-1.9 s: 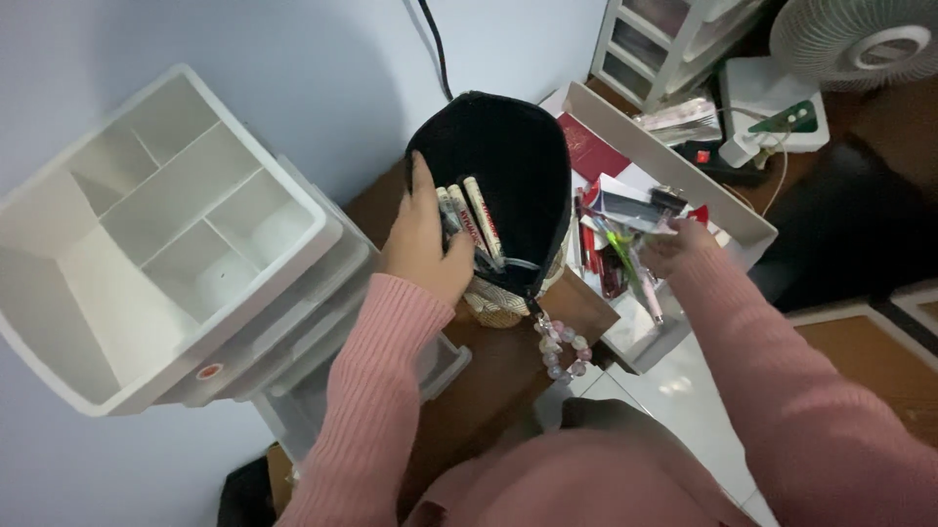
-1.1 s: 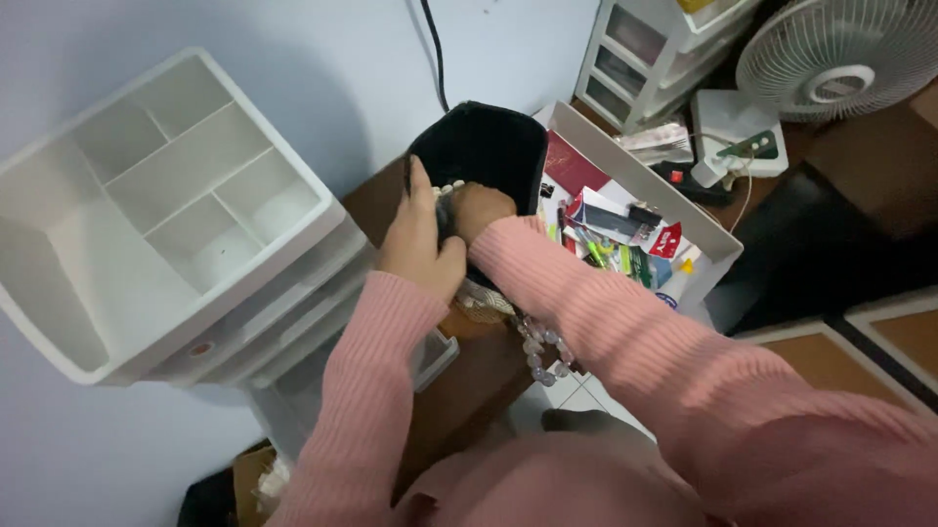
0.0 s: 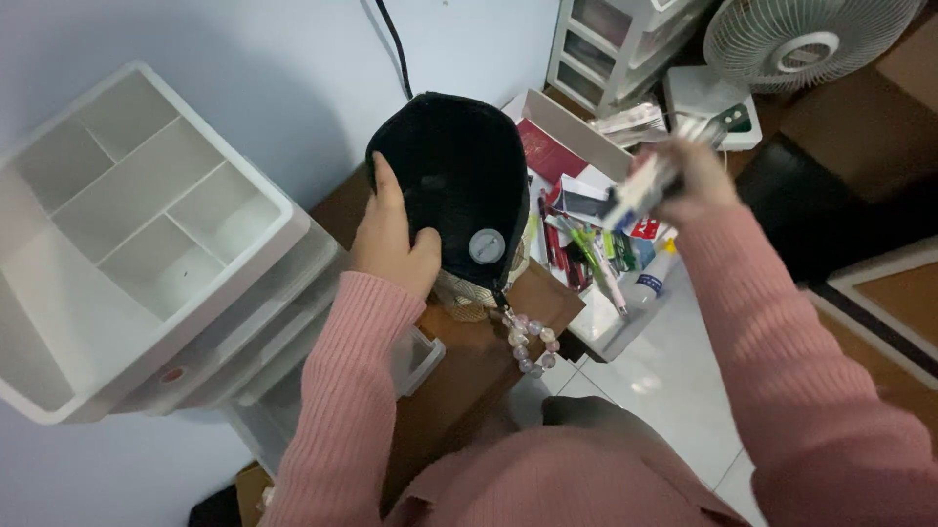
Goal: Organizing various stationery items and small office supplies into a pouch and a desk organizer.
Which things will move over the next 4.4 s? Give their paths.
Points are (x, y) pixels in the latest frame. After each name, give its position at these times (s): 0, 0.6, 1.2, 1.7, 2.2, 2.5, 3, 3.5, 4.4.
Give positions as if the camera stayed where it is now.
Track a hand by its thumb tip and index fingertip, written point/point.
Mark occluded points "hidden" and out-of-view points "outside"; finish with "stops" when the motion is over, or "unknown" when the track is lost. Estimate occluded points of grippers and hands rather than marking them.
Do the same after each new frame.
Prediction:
leaf-patterned zip pouch: (450, 193) (456, 192) (457, 188) (468, 186) (482, 202) (491, 203) (491, 201) (490, 211) (510, 178)
bunch of white markers: (657, 176) (593, 254) (617, 269) stops
left hand: (423, 227)/(366, 147) (426, 232)/(375, 153) (427, 228)/(376, 147) (437, 230)/(381, 132) (425, 248)/(396, 136) (443, 251)/(412, 135) (452, 243)/(415, 128) (458, 236)/(408, 127) (466, 208)/(420, 96)
right hand: (659, 145)/(659, 141) (591, 267)/(601, 241) (626, 250)/(645, 235) (504, 133)/(498, 113) (498, 265)/(499, 246) (467, 258)/(479, 247) (448, 253)/(463, 206) (456, 254)/(448, 251) (573, 276)/(580, 282)

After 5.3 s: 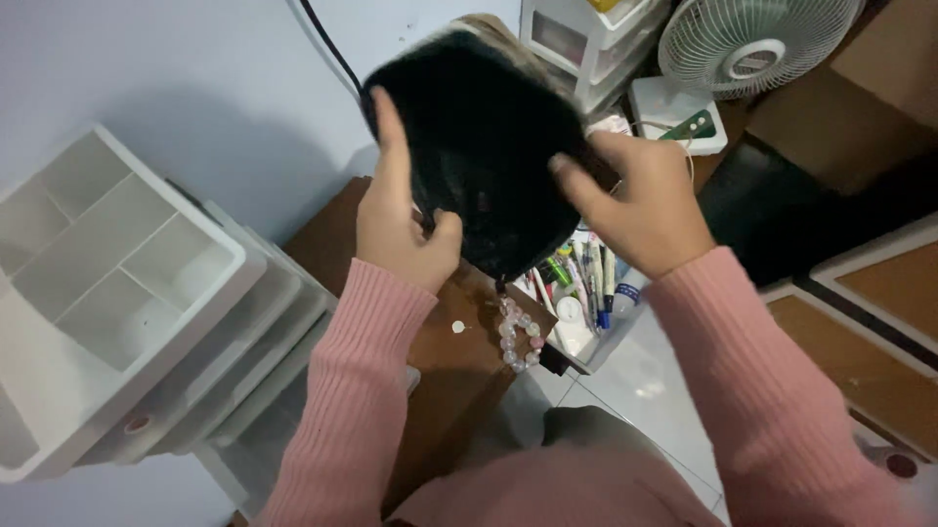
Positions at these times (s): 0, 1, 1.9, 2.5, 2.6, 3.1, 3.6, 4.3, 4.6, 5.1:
leaf-patterned zip pouch: (478, 149) (599, 79) (535, 133) (594, 141) (592, 137) (598, 9) outside outside outside outside
left hand: (441, 217)/(364, 102) (625, 157)/(558, 136) (520, 158)/(526, 161) (478, 183)/(479, 155) (483, 175)/(482, 161) (493, 42)/(483, 46) outside outside outside outside
right hand: (563, 168)/(598, 173) (730, 48)/(675, 95) (804, 159)/(748, 158) (716, 147)/(702, 125) (725, 122)/(711, 102) outside outside outside outside outside

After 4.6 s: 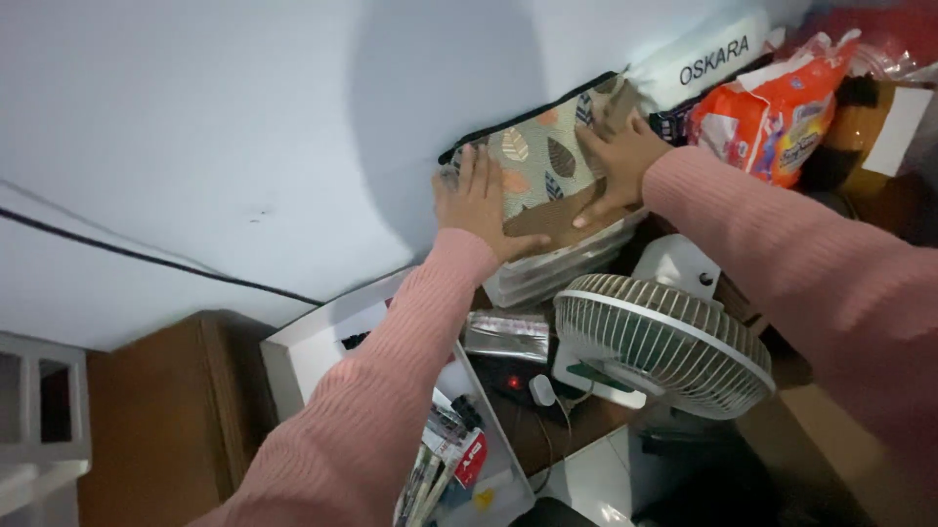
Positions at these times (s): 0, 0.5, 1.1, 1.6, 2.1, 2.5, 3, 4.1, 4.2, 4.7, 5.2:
leaf-patterned zip pouch: (545, 161) (557, 169) (366, 279) stops
left hand: (546, 245)/(490, 156) (477, 272)/(443, 200) outside outside outside outside outside outside outside outside outside
right hand: (583, 232)/(579, 122) (614, 186)/(615, 97) outside outside outside outside outside outside outside outside outside

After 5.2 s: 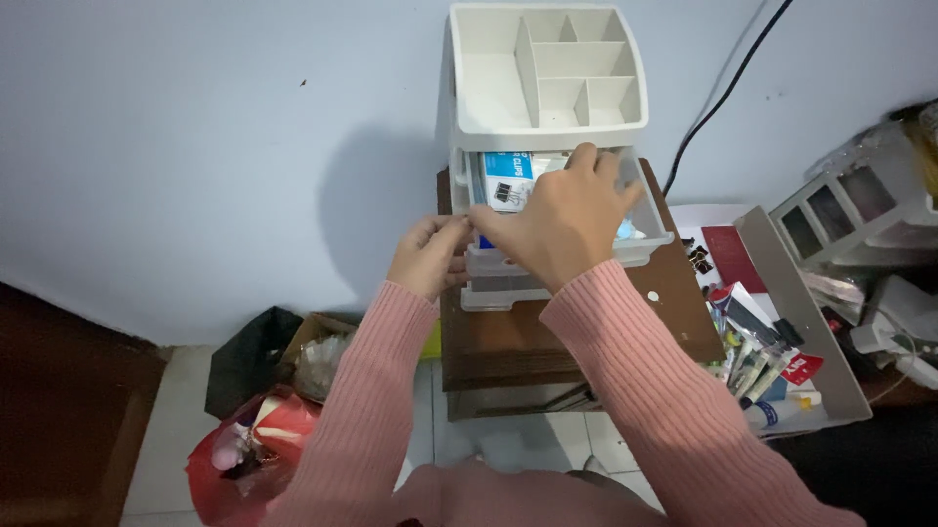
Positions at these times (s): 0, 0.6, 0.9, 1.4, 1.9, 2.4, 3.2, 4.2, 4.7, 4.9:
translucent plastic drawer with orange sticker: (557, 212) (538, 216) stops
blue and white binder clip box: (507, 180) (507, 185) (559, 169) (716, 178) (846, 313) (664, 286) (646, 249) hidden hidden hidden
light blue correction tape: (560, 226) (560, 226) (560, 226) (560, 226) (560, 226) (560, 226) (560, 226) (572, 218) (574, 221) (576, 188)
neon sticky index flags: (593, 200) (593, 200) (593, 200) (593, 200) (593, 200) (593, 200) (593, 200) (593, 200) (601, 201) (606, 175)
left hand: (464, 219)/(467, 226) (495, 237)/(457, 214) (500, 184)/(489, 193) (667, 210)/(657, 192) (763, 322)/(739, 300) (728, 325)/(724, 313) (742, 299)/(739, 284) (566, 215)/(540, 209) (566, 217)/(549, 204) (560, 179)/(551, 162)
right hand: (481, 217)/(550, 209) (502, 187)/(575, 181) (576, 191)/(629, 189) (713, 250)/(759, 215) (843, 338)/(830, 353) (670, 305)/(663, 313) (669, 274)/(660, 275) (601, 224)/(601, 197) (597, 230)/(602, 188) (598, 211)/(605, 196)

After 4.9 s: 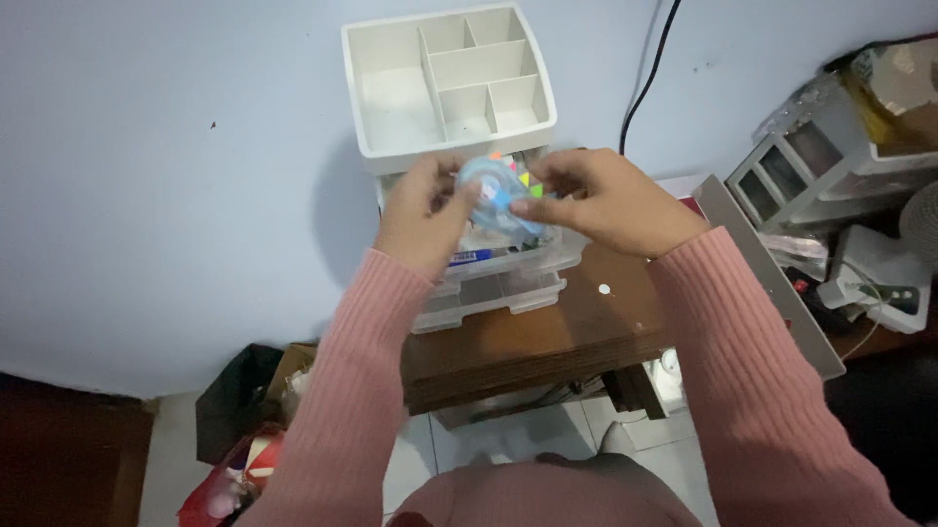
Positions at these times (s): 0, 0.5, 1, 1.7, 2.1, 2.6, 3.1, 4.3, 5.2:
light blue correction tape: (494, 195) (528, 154) (764, 224) (716, 298) (686, 303) (685, 288) (637, 278) hidden hidden
neon sticky index flags: (522, 177) (588, 142) (875, 186) (721, 320) (693, 290) (713, 283) stops
left hand: (475, 189)/(468, 171) (489, 131)/(492, 128) (753, 210)/(735, 181) (710, 289)/(708, 273) (684, 290)/(674, 296) (674, 280)/(662, 282) (707, 293)/(705, 284) (497, 189)/(483, 176) (456, 193)/(460, 204)
right hand: (517, 217)/(528, 197) (627, 149)/(602, 154) (891, 215)/(844, 207) (728, 334)/(723, 333) (713, 304)/(705, 300) (708, 289)/(694, 307) (643, 306)/(642, 301) (654, 174)/(644, 178) (579, 213)/(585, 212)

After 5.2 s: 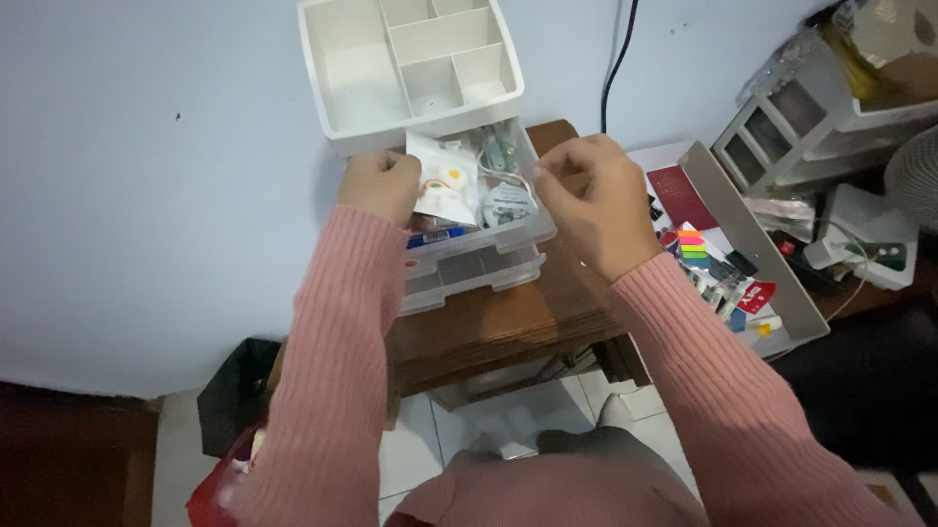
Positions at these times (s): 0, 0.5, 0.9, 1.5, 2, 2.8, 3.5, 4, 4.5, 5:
white packet with rainbow and flower items: (443, 180) (553, 124) (758, 156) (615, 285) (627, 290) hidden hidden hidden hidden hidden
clear bag of white strips: hidden hidden (465, 185) (465, 185) (465, 185) (460, 176) (459, 168) (444, 165) (441, 173) (503, 171)
left hand: (411, 163)/(418, 175) (519, 118)/(525, 120) (673, 141)/(670, 138) (664, 278)/(654, 272) (675, 262)/(661, 257) (435, 191)/(420, 187) (433, 170)/(417, 172) (415, 162)/(408, 171) (396, 169)/(391, 179) (462, 162)/(468, 160)
right hand: (537, 174)/(545, 173) (591, 141)/(579, 150) (790, 174)/(772, 173) (632, 295)/(629, 291) (643, 279)/(650, 275) (496, 205)/(488, 193) (484, 207)/(491, 204) (485, 210)/(489, 188) (487, 216)/(490, 180) (578, 149)/(573, 177)

